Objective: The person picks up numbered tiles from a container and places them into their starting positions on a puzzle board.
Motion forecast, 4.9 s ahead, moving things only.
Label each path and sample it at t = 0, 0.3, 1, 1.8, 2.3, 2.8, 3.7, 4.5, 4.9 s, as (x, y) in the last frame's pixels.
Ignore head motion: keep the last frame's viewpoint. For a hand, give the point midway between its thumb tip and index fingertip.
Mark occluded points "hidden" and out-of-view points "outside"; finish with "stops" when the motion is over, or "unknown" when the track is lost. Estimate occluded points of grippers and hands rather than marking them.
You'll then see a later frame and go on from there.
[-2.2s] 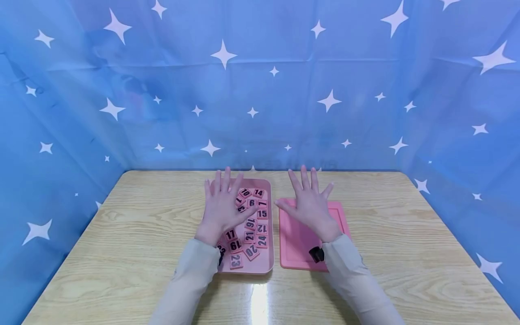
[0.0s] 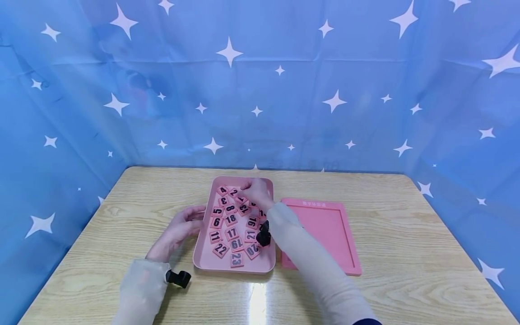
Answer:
pink number 1 tile: (241, 199) (240, 198) (239, 198) (238, 194) (243, 193) (262, 194) (295, 212) stops
right hand: (246, 194) (249, 198) (247, 201) (247, 198) (250, 195) (268, 197) (302, 214) stops

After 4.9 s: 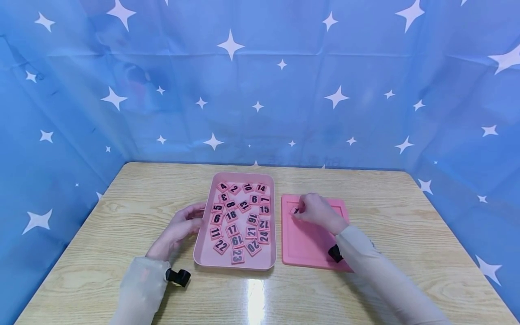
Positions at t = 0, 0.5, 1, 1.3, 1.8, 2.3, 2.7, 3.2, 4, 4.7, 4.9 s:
pink number 2 tile: (235, 189) (235, 189) (235, 189) (235, 189) (235, 189) (235, 189) (234, 188) (234, 188) (252, 182) (300, 202) (303, 204)
right hand: (303, 215) (302, 209) (302, 208) (294, 192) (250, 176) (241, 187) (244, 191) (245, 193) (260, 185) (309, 203) (311, 206)

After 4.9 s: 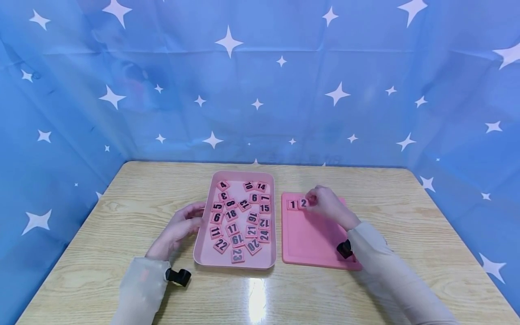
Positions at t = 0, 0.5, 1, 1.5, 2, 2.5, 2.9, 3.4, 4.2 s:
right hand: (312, 205) (312, 207) (312, 206) (309, 201) (258, 180) (233, 187) (231, 193) stops

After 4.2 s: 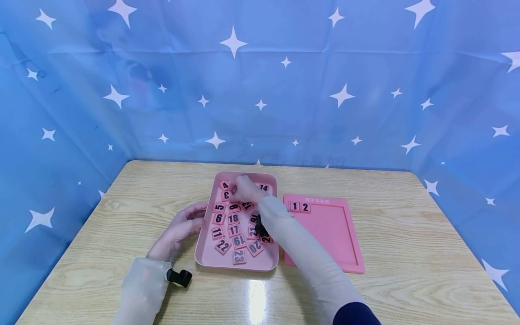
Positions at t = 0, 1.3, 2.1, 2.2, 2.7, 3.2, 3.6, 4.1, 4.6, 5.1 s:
pink number 3 tile: (227, 194) (304, 201) (322, 217) (322, 217) (324, 217) (322, 214) (320, 214) (317, 208) stops
right hand: (233, 197) (313, 203) (332, 220) (332, 221) (329, 219) (333, 219) (333, 219) (330, 216) (327, 209) (257, 179)

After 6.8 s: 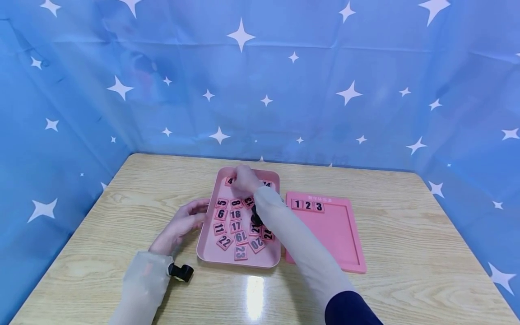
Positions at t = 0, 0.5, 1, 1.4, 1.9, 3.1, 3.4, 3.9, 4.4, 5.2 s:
pink number 4 tile: (230, 181) (238, 176) (287, 178) (322, 197) (331, 207) stops
right hand: (242, 183) (246, 179) (294, 180) (329, 200) (341, 209) (342, 211) (338, 204) (268, 182) (230, 199) (229, 203)

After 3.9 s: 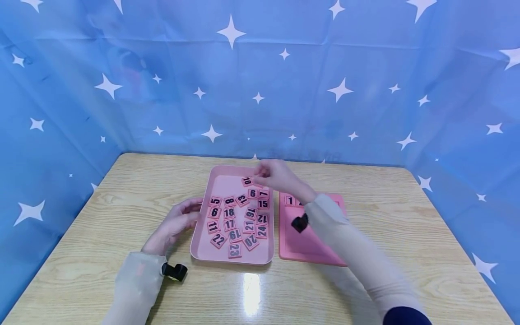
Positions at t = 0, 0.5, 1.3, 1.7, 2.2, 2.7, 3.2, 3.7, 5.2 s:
pink number 5 tile: (215, 200) (215, 200) (215, 201) (215, 200) (216, 198) (245, 185) (313, 191) (337, 202) (335, 205)
right hand: (260, 180) (222, 198) (222, 201) (222, 201) (223, 203) (254, 189) (321, 195) (344, 205) (345, 212)

